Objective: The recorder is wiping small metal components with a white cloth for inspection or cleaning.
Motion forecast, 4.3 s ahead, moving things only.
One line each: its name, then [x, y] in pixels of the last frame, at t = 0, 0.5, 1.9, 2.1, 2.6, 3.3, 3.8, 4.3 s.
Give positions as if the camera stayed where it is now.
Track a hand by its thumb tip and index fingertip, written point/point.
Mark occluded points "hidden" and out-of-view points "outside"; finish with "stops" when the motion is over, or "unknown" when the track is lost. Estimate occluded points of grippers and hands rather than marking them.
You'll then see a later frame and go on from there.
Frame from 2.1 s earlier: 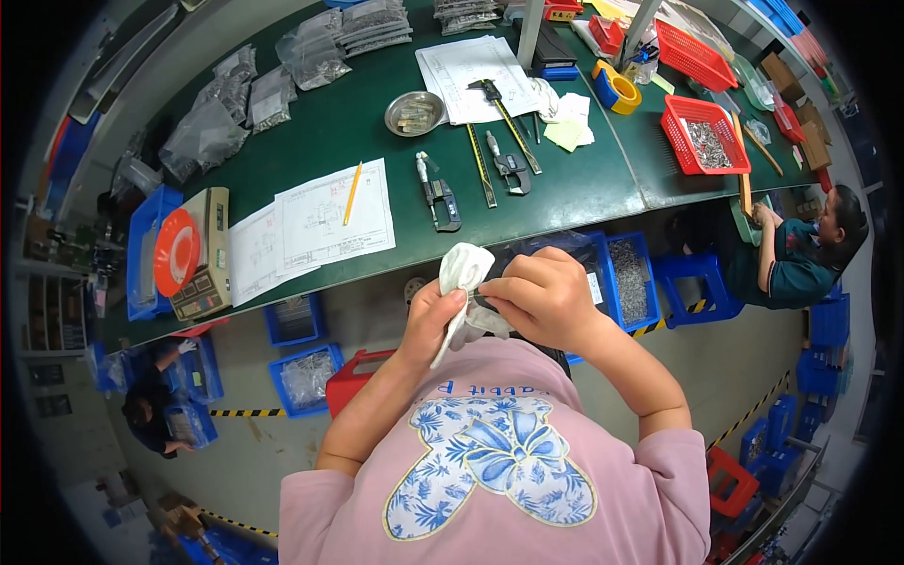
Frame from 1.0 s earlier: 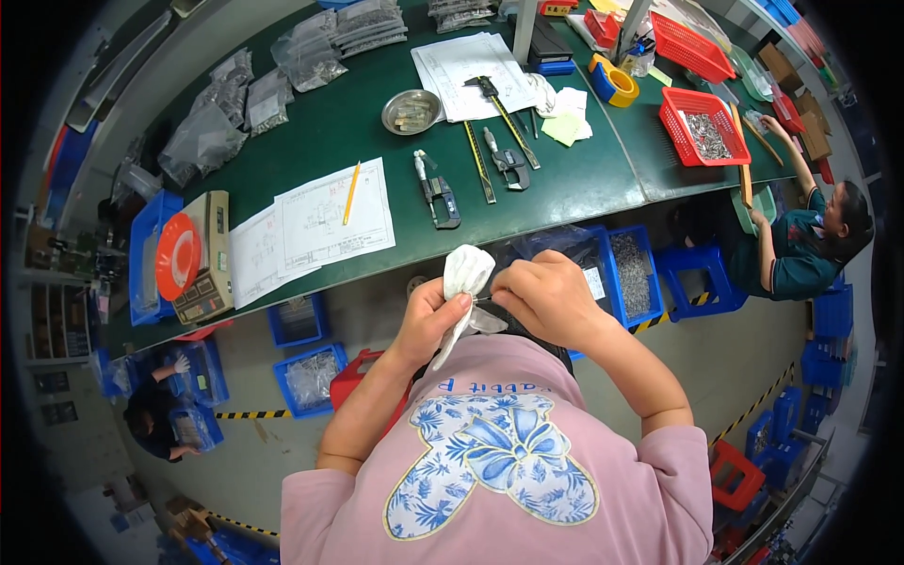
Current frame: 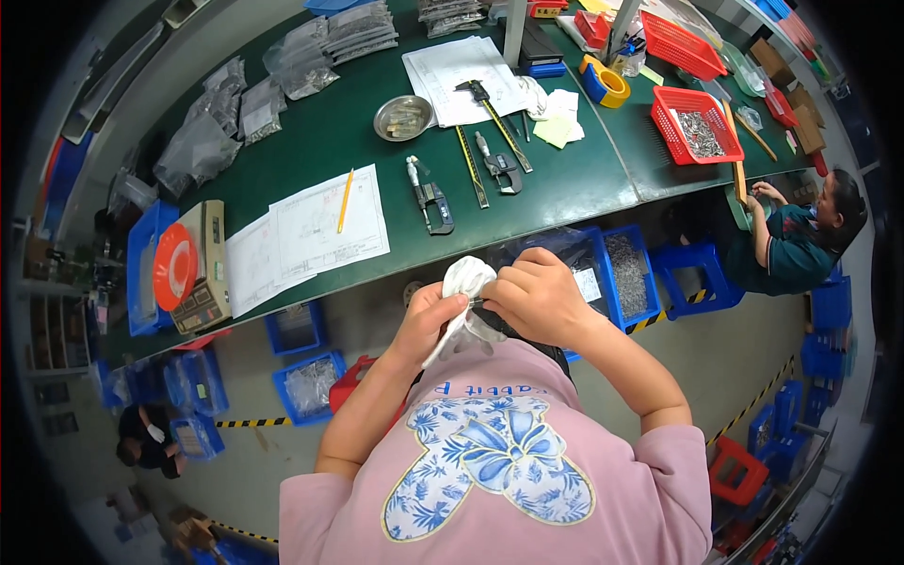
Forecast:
right hand: [492, 303]/[498, 296] [494, 310]/[500, 303] [501, 315]/[501, 306] [499, 307]/[500, 300] [497, 307]/[498, 303] [495, 313]/[495, 314] [494, 305]/[496, 294] [494, 306]/[500, 292]

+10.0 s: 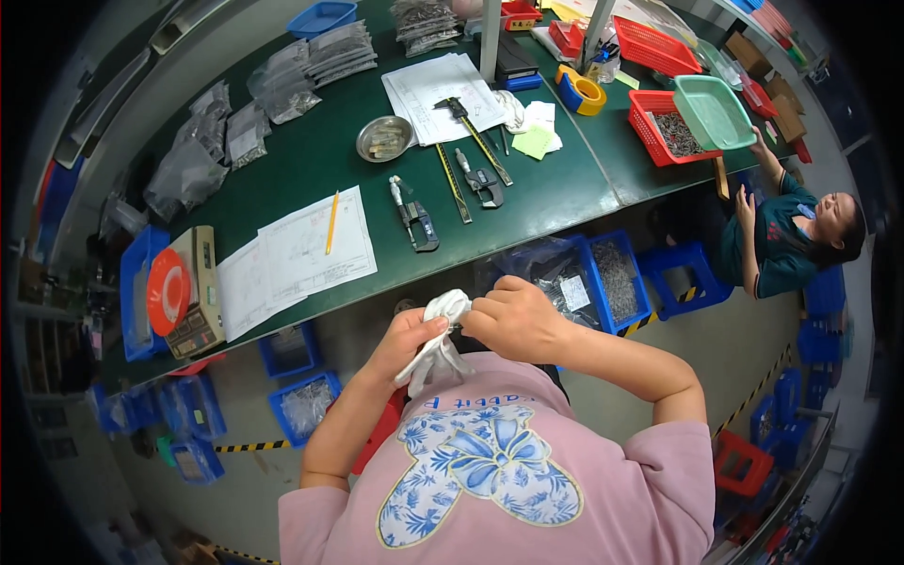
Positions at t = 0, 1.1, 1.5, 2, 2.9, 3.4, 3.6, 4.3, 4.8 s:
white cloth: [444, 318] [450, 306] [448, 301] stops
thin metal pin: [456, 326] [464, 319] [467, 314] [474, 304] [467, 313] [476, 310] stops
left hand: [445, 318]/[455, 327] [449, 314]/[463, 312] [450, 309]/[462, 308] stops
right hand: [474, 326]/[478, 321] [478, 324]/[485, 314] [477, 316]/[482, 308] [477, 308]/[485, 302] [481, 315]/[485, 311] [480, 317]/[482, 303] [477, 319]/[480, 303] [478, 315]/[481, 302] [478, 315]/[485, 297]

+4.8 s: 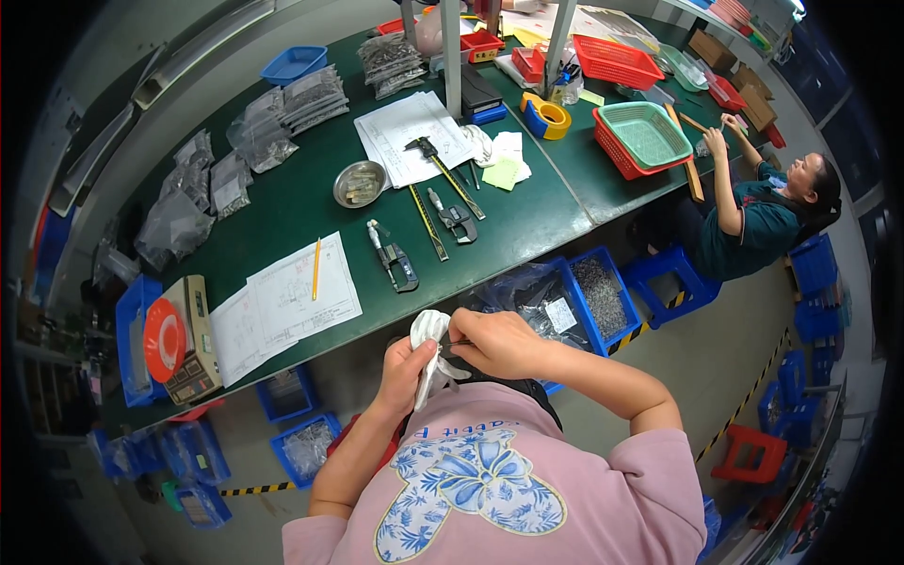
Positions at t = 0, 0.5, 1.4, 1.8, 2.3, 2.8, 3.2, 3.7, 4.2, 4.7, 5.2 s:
white cloth: [428, 335] [427, 332] [404, 336] [385, 301] [393, 287] [503, 347] [612, 493] [697, 471] [764, 400] [795, 327] [798, 260]
thin metal pin: [455, 345] [463, 330] [499, 171] hidden hidden hidden hidden hidden hidden hidden hidden
left hand: [431, 340]/[442, 340] [430, 335]/[443, 343] [385, 329]/[399, 334] [373, 294]/[384, 297] [379, 276]/[389, 281] [499, 356]/[495, 363] [611, 490]/[604, 493] [701, 465]/[693, 463] [764, 390]/[761, 397] [770, 309]/[767, 305] [772, 241]/[773, 241]
right hand: [456, 349]/[461, 331] [457, 343]/[458, 331] [499, 176]/[502, 173] [489, 181]/[499, 174] [493, 169]/[493, 175] [529, 360]/[525, 358] [614, 511]/[609, 505] [708, 479]/[703, 475] [775, 396]/[771, 395] [801, 320]/[798, 320] [800, 250]/[798, 252]

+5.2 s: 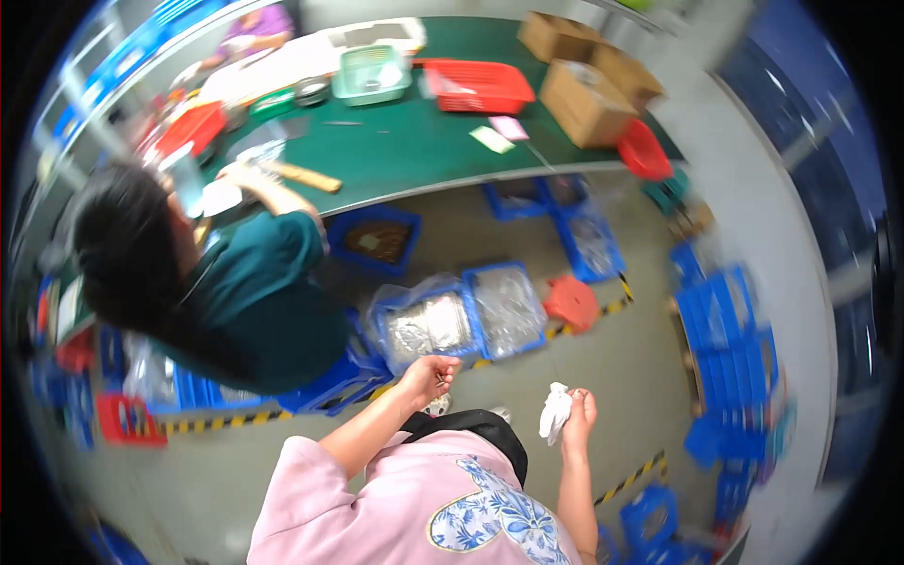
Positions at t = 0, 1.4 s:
white cloth: [555, 411] [425, 176]
left hand: [446, 361]/[455, 362] [325, 181]/[330, 183]
right hand: [576, 390]/[568, 393] [427, 179]/[428, 175]

